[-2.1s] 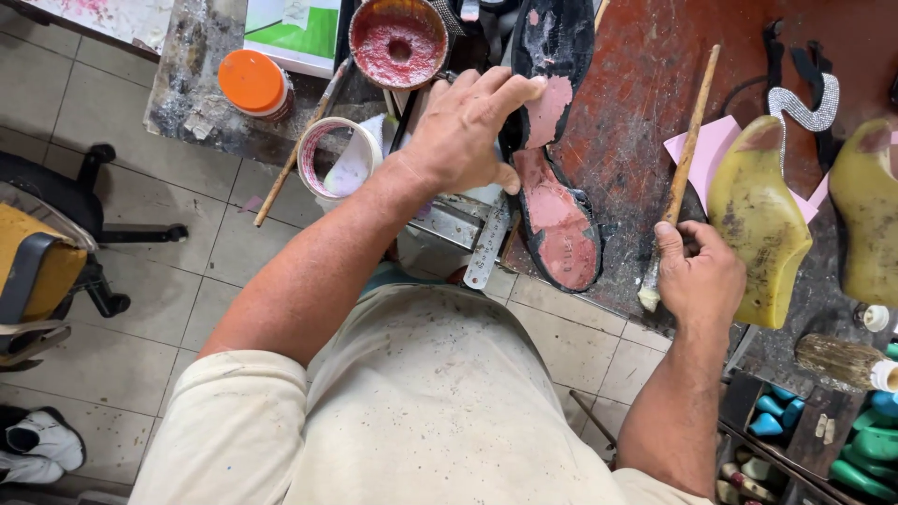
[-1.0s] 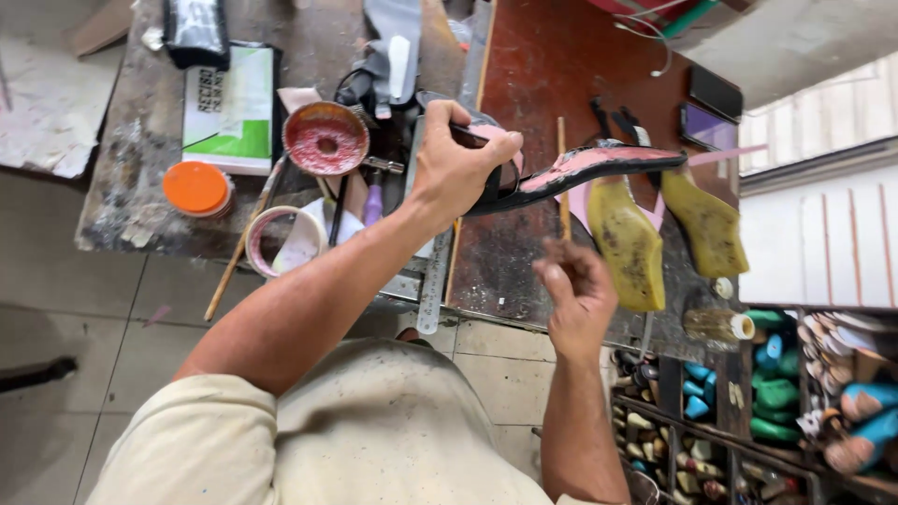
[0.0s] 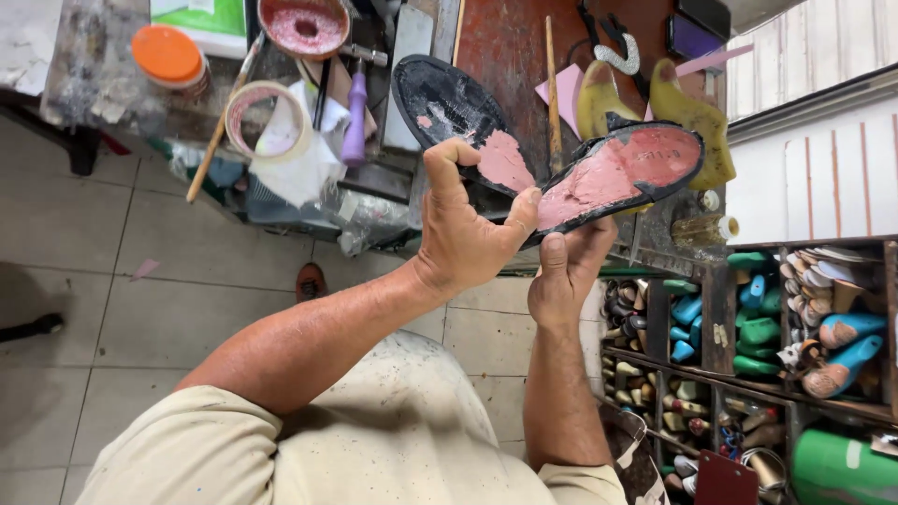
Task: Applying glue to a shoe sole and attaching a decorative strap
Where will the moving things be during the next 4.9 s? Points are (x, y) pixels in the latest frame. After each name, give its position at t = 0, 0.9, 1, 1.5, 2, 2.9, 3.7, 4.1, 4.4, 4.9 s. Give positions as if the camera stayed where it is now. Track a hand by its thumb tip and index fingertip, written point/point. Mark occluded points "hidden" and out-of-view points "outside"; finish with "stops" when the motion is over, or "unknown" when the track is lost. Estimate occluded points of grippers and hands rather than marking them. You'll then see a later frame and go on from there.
black sandal with peeled-open pink sole: (544, 189) (453, 338) (410, 345) (286, 390) (269, 393) (257, 376) (225, 368) (240, 375) (252, 368) (272, 361)
left hand: (527, 194)/(468, 158) (415, 346)/(377, 325) (363, 333)/(325, 313) (226, 435)/(259, 423) (194, 452)/(175, 425) (205, 411)/(190, 396) (187, 347)/(165, 335) (205, 363)/(181, 355) (218, 350)/(200, 347) (237, 346)/(240, 333)
right hand: (551, 233)/(580, 202) (463, 380)/(493, 342) (450, 364)/(464, 323) (381, 433)/(346, 404) (332, 449)/(312, 388) outside/(265, 392) outside/(327, 412) outside/(307, 408) outside/(310, 402) outside/(289, 401)

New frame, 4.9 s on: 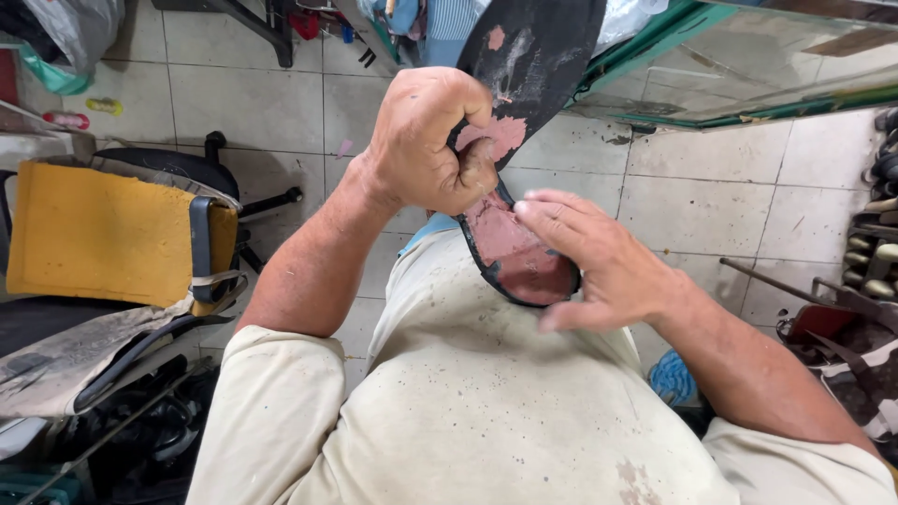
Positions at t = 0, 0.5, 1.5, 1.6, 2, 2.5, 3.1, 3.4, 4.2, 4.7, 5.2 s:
black sandal with peeled-open pink sole: (505, 161) (487, 174) (448, 171) (436, 175) (434, 184) (441, 187) (434, 178) (445, 181) (450, 181) (459, 181) (465, 182)
left hand: (469, 145)/(476, 123) (470, 142)/(449, 129) (408, 149)/(379, 137) (396, 155)/(363, 150) (393, 173)/(364, 174) (395, 179)/(369, 180) (395, 177)/(366, 181) (404, 179)/(374, 184) (416, 169)/(386, 172) (431, 164)/(402, 169) (442, 160)/(417, 163)
right hand: (545, 333)/(518, 211) (577, 228)/(542, 252) (590, 214)/(564, 253) (593, 222)/(560, 252) (602, 210)/(564, 214) (615, 200)/(581, 202) (624, 208)/(602, 232) (620, 195)/(604, 248) (599, 216)/(573, 251) (585, 216)/(575, 254) (561, 231)/(596, 253)

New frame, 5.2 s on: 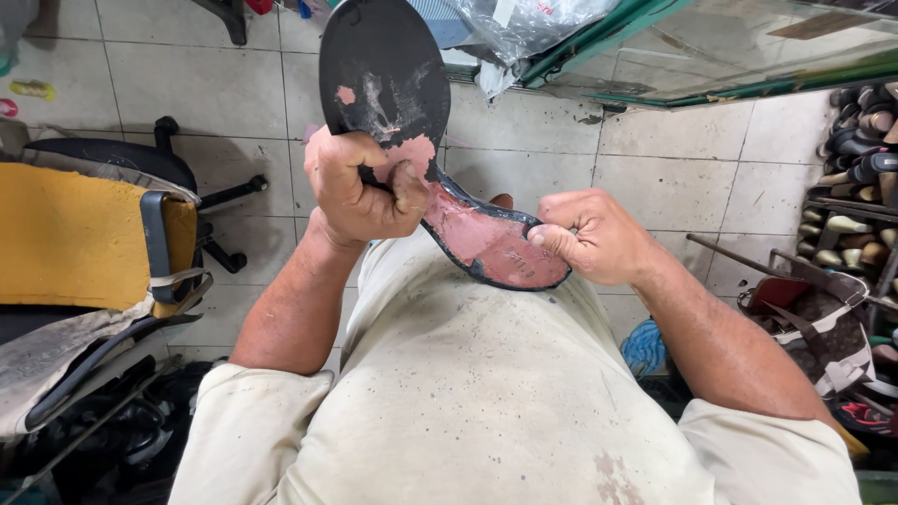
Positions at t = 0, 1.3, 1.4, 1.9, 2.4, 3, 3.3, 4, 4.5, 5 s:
black sandal with peeled-open pink sole: (428, 182) (395, 151) (394, 152) (408, 153) (434, 145) (422, 120) (436, 120) (515, 171) (445, 206) (271, 220)
left hand: (401, 161)/(374, 166) (354, 138)/(326, 143) (355, 135)/(328, 137) (366, 144)/(337, 148) (390, 130)/(386, 122) (418, 118)/(430, 128) (436, 124)/(444, 130) (497, 182)/(498, 177) (373, 184)/(353, 175) (232, 202)/(192, 207)
right hand: (529, 229)/(565, 251) (579, 180)/(567, 212) (584, 164)/(570, 200) (617, 152)/(584, 177) (744, 142)/(621, 138) (582, 260)/(585, 271) (624, 257)/(620, 237) (619, 197)/(638, 153) (561, 266)/(610, 120) (399, 285)/(477, 112)

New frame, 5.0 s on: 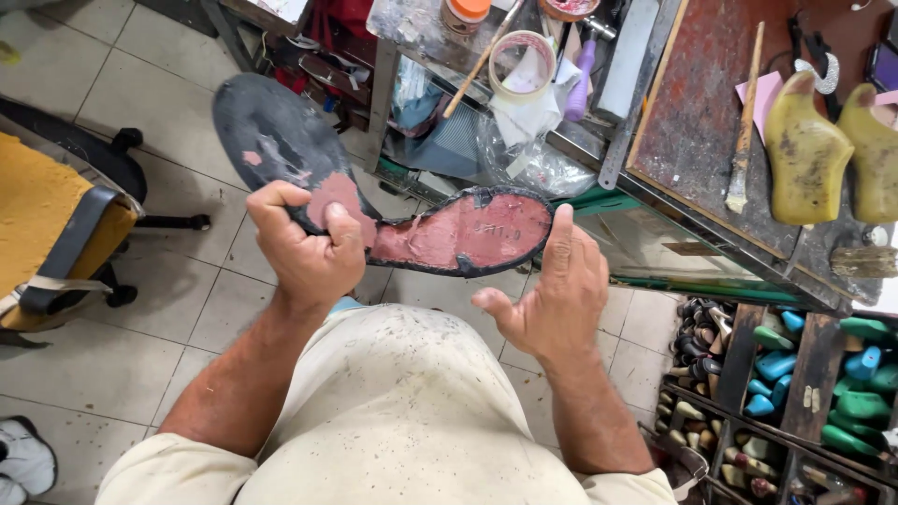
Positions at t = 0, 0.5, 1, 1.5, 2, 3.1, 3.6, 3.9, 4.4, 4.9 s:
black sandal with peeled-open pink sole: (379, 231) (337, 209) (409, 235) (463, 236) (451, 234) (461, 217) (444, 261) (433, 244) (489, 188) (486, 174)
left hand: (331, 211)/(305, 202) (296, 178)/(269, 171) (379, 202)/(370, 195) (437, 226)/(453, 235) (416, 215)/(424, 207) (436, 213)/(444, 204) (426, 202)/(437, 193) (388, 182)/(385, 170) (442, 174)/(427, 164) (472, 206)/(460, 201)
right hand: (470, 307)/(565, 207) (446, 322)/(492, 211) (465, 357)/(468, 254) (557, 329)/(524, 254) (487, 379)/(482, 274) (458, 334)/(449, 268) (509, 311)/(497, 259) (540, 267)/(538, 255) (503, 230)/(517, 195) (498, 229)/(493, 215)

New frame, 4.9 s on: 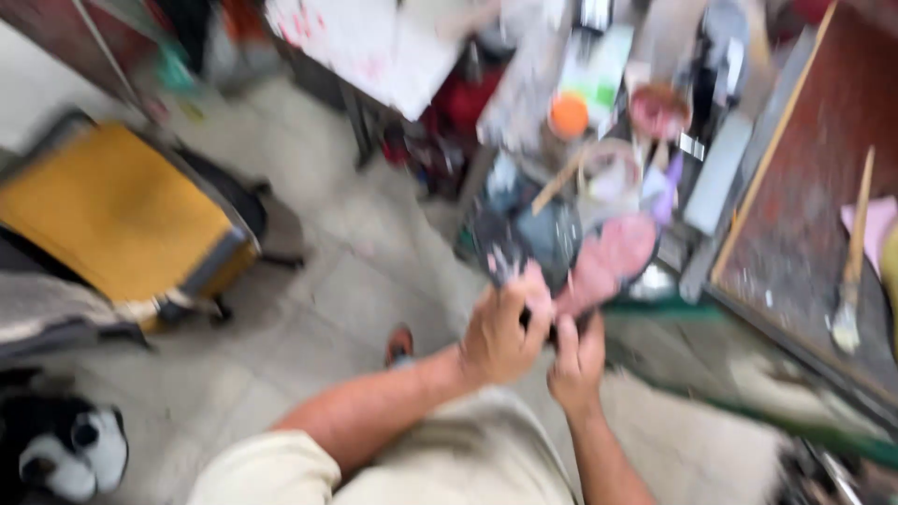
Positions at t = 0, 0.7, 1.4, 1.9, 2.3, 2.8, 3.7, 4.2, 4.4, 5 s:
black sandal with peeled-open pink sole: (564, 274) (598, 312) (580, 297) (594, 288) (548, 273) (506, 276) (626, 292) (656, 285) (669, 276) (611, 223)
left hand: (549, 304)/(539, 296) (533, 364)/(553, 320) (558, 344)/(562, 288) (558, 342)/(567, 303) (503, 322)/(509, 274) (462, 316)/(476, 267) (610, 325)/(583, 272) (639, 320)/(608, 269) (652, 312)/(618, 257) (605, 257)/(587, 195)
right hand: (568, 324)/(565, 309) (595, 314)/(606, 310) (577, 313)/(600, 279) (575, 290)/(577, 267) (571, 278)/(559, 272) (526, 296)/(543, 243) (632, 333)/(681, 264) (699, 295)/(731, 252) (699, 281)/(729, 233) (685, 258)/(724, 207)

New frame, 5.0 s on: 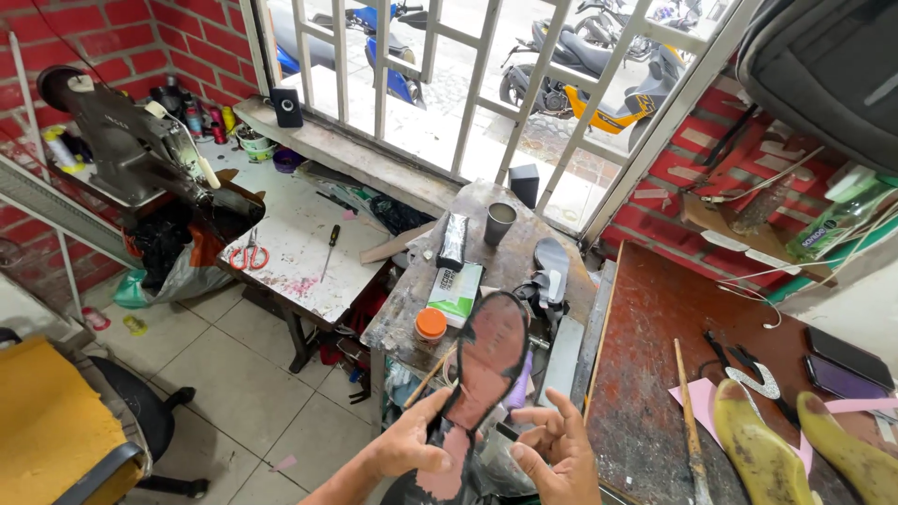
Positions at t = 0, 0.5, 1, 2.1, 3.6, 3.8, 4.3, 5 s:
black sandal with peeled-open pink sole: (463, 410) (427, 398) (428, 411) (461, 431) (483, 469) (479, 469) (474, 474) (461, 465)
left hand: (449, 443)/(450, 386) (414, 428)/(411, 376) (423, 442)/(437, 378) (451, 463)/(459, 420) (481, 494)/(483, 469) (486, 485)/(487, 462) (480, 495)/(484, 471) (453, 494)/(469, 468)
right hand: (519, 439)/(547, 390) (500, 454)/(505, 428) (488, 463)/(490, 445) (501, 454)/(512, 429) (548, 424)/(552, 426) (543, 433)/(547, 423) (502, 467)/(551, 433) (513, 492)/(509, 437)

